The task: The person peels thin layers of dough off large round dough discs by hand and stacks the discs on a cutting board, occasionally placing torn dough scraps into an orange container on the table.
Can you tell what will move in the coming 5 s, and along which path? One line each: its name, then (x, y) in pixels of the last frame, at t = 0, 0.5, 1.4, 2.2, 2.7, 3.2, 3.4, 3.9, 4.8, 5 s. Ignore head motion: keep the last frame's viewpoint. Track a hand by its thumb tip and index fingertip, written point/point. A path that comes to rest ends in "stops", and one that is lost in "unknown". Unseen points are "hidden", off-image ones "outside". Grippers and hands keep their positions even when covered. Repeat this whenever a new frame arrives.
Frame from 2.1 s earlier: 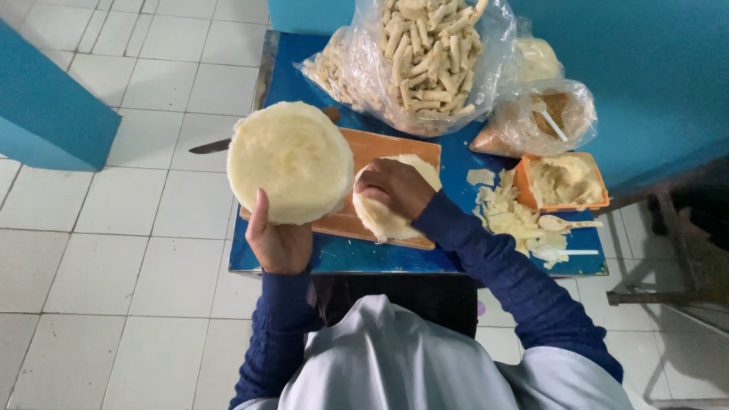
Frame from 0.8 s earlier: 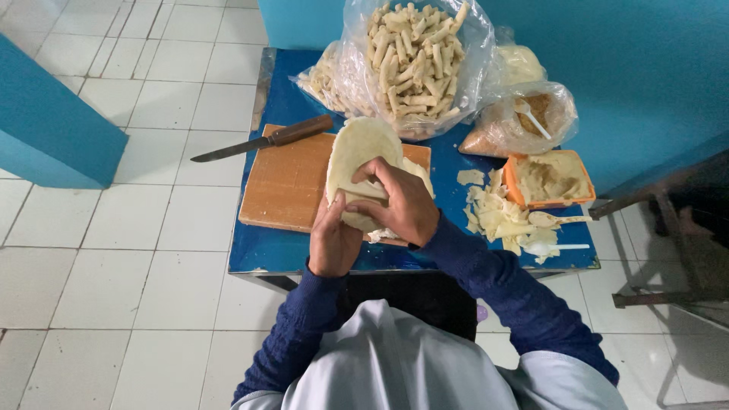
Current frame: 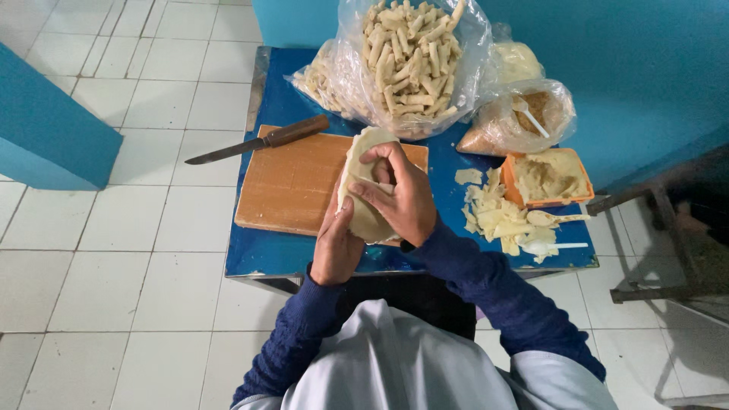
stack of round dough discs: (367, 188) (370, 190) (371, 190) (363, 186) (360, 186) (359, 188) (355, 186) (353, 189) (258, 182) (261, 184)
thin round dough sheet: (376, 157) (386, 165) (396, 166) (396, 172) (398, 176) (403, 177) (403, 175) (404, 176) (381, 203) (382, 203)
left hand: (346, 199)/(354, 168) (339, 201)/(350, 172) (340, 203)/(350, 172) (338, 211)/(330, 186) (340, 212)/(334, 193) (315, 209)/(326, 187) (311, 208)/(322, 181) (307, 211)/(318, 187) (215, 224)/(226, 188) (217, 225)/(230, 190)
right hand: (359, 182)/(371, 162) (385, 151)/(389, 152) (385, 149)/(392, 148) (377, 170)/(384, 154) (377, 182)/(389, 162) (396, 168)/(399, 155) (398, 166)/(395, 153) (398, 161)/(392, 152) (370, 192)/(372, 181) (373, 188)/(375, 177)

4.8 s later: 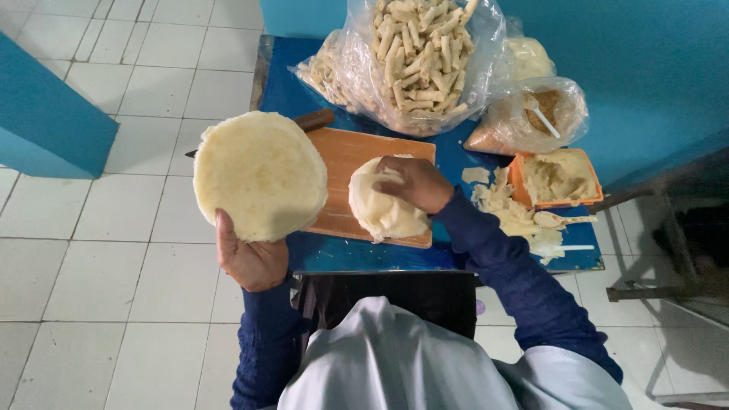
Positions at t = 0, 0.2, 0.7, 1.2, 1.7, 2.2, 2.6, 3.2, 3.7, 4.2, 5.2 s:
stack of round dough discs: (260, 175) (263, 177) (263, 176) (269, 178) (272, 179) (282, 179) (292, 168) (366, 161) (410, 179) (417, 196) (419, 235)
thin round dough sheet: (385, 199) (386, 199) (385, 200) (389, 199) (390, 197) (383, 184) stops
thin round dough sheet: hidden hidden hidden hidden hidden hidden hidden hidden (410, 173) (417, 190) (428, 190)
left hand: (216, 218)/(226, 181) (218, 219)/(230, 183) (218, 212)/(233, 179) (225, 215)/(236, 182) (226, 213)/(241, 180) (237, 212)/(252, 182) (251, 203)/(266, 172) (306, 179)/(342, 151) (368, 193)/(390, 162) (395, 212)/(403, 182) (392, 248)/(405, 204)
right hand: (374, 188)/(375, 176) (376, 184)/(379, 172) (375, 185)/(377, 172) (391, 181)/(392, 169) (406, 162)/(409, 155) (416, 191)/(407, 173) (365, 247)/(354, 199) (375, 205)/(371, 196) (408, 208)/(411, 203) (419, 234)/(420, 228) (431, 196)/(440, 189)

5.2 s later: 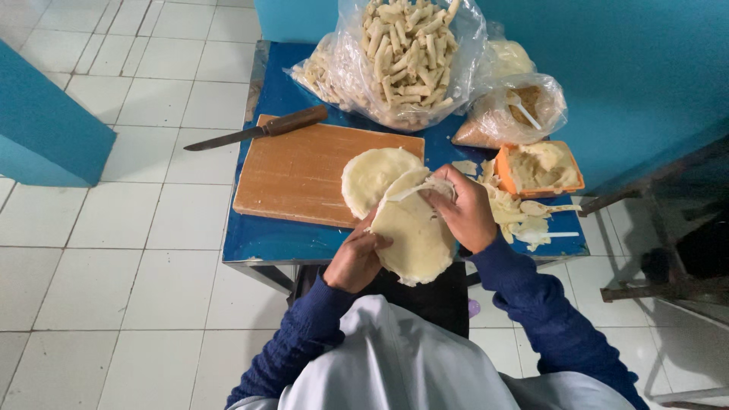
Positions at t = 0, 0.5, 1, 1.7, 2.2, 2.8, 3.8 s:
stack of round dough discs: (411, 230) (409, 231) (407, 227) (399, 225) (397, 225) (343, 215) (267, 203)
thin round dough sheet: (419, 186) (421, 201) (431, 189) (429, 189) (442, 181) (469, 166) (386, 194)
left hand: (385, 243)/(397, 201) (389, 241)/(399, 196) (381, 245)/(392, 200) (374, 237)/(382, 198) (361, 238)/(372, 200) (304, 235)/(317, 201) (231, 235)/(232, 200)
right hand: (423, 191)/(431, 185) (408, 201)/(422, 197) (424, 196)/(434, 191) (414, 188)/(434, 186) (442, 170)/(452, 166) (465, 136)/(476, 125) (378, 183)/(372, 173)

